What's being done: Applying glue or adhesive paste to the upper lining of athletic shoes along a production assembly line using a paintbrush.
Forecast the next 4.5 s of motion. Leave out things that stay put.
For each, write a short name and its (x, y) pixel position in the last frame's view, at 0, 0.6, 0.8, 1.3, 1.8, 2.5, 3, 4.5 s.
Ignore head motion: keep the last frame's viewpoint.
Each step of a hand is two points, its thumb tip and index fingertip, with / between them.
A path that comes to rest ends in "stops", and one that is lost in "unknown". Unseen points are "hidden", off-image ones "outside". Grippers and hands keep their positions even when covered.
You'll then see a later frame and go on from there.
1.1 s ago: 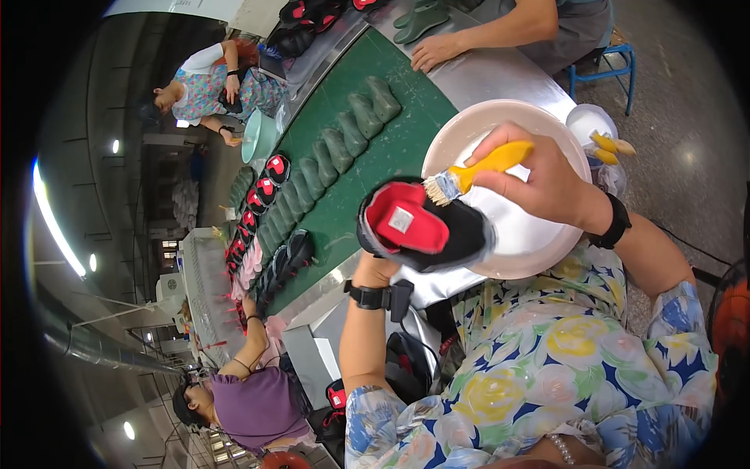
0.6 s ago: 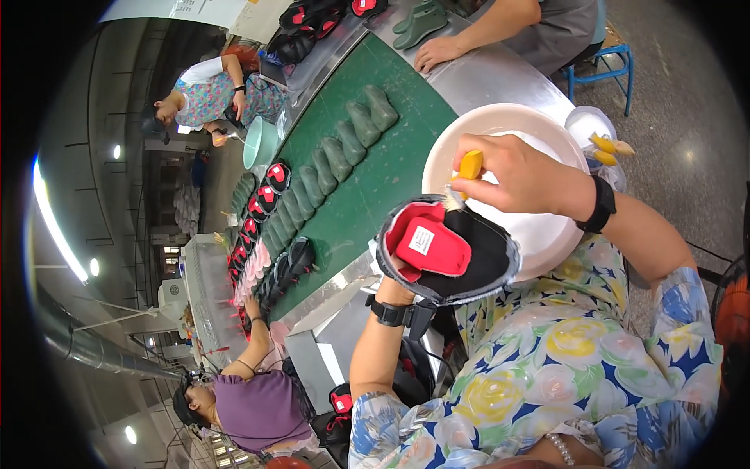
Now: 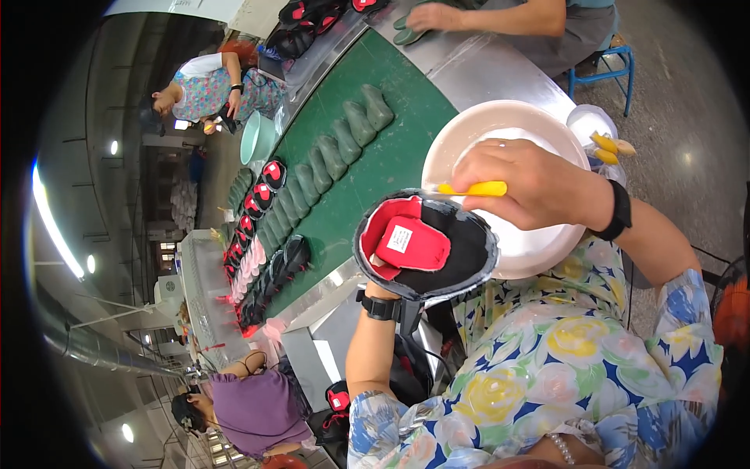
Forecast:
yellow-handled paintbrush: (469, 190) (467, 192) (457, 243) (493, 164) (502, 163) (522, 197) (523, 201) (468, 150)
black shoe upper with red lining: (424, 244) (400, 233) (384, 222) (330, 232) (296, 251) stops
black shoe upper with red lining: hidden hidden hidden hidden hidden (418, 363) (363, 310) (420, 228)
left hand: (408, 230)/(410, 208) (386, 231)/(382, 212) (377, 227)/(369, 212) (330, 245)/(324, 240) (304, 277)/(302, 274) (409, 352)/(403, 337) (356, 311)/(344, 297) (416, 243)/(409, 181)
right hand: (473, 216)/(465, 200) (470, 209)/(466, 192) (463, 245)/(460, 224) (506, 161)/(497, 151) (508, 148)/(503, 142) (530, 190)/(523, 179) (529, 197)/(525, 185) (470, 164)/(473, 143)

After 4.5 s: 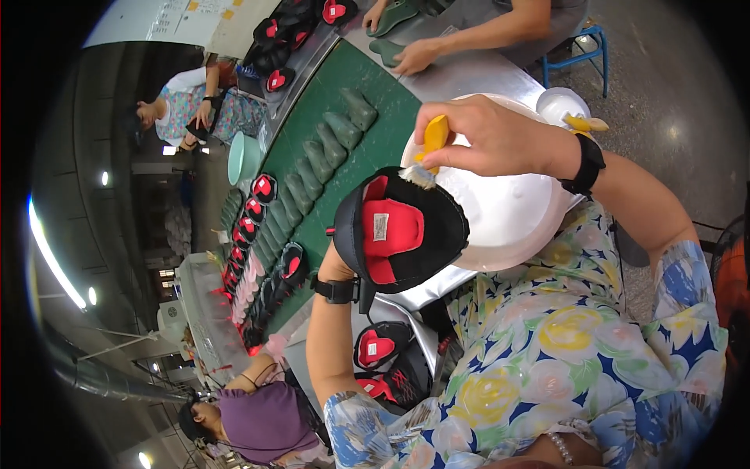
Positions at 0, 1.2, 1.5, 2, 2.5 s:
yellow-handled paintbrush: (430, 150) (437, 205) (431, 191) (435, 188) (441, 234)
black shoe upper with red lining: (398, 230) (423, 254) (435, 249) (420, 243) (366, 222)
left hand: (395, 245)/(384, 187) (427, 224)/(428, 200) (425, 227)/(430, 202) (376, 233)/(386, 201) (362, 232)/(327, 212)
right hand: (432, 163)/(434, 143) (451, 227)/(444, 203) (438, 209)/(434, 188) (450, 202)/(444, 185) (449, 245)/(446, 225)

